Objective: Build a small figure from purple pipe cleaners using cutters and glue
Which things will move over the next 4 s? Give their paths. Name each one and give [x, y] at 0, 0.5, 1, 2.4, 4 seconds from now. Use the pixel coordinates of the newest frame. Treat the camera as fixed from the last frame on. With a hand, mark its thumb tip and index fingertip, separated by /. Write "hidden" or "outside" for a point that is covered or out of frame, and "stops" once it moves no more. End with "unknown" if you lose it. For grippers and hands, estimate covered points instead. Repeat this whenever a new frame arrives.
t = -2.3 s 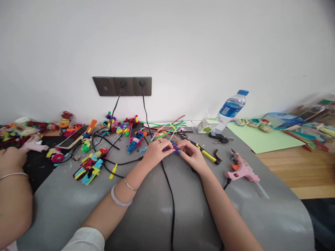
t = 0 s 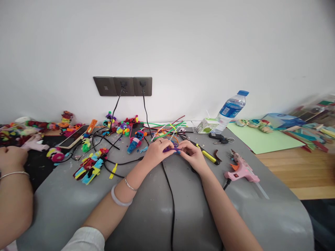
right hand: [178, 150]/[177, 150] [178, 151]/[177, 151] [180, 149]/[179, 149] [179, 150]/[179, 150] [234, 176]/[232, 173]

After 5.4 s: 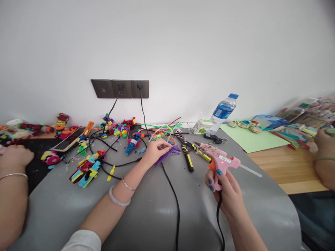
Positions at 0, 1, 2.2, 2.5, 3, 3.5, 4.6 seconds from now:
pink hot glue gun: [221, 160] [200, 160] [199, 161] [216, 163] [243, 166] [243, 168] [243, 169]
right hand: [216, 168]/[214, 176] [199, 167]/[192, 172] [196, 168]/[190, 175] [214, 170]/[209, 179] [239, 168]/[235, 165] [233, 176]/[242, 176] [183, 155]/[180, 152]

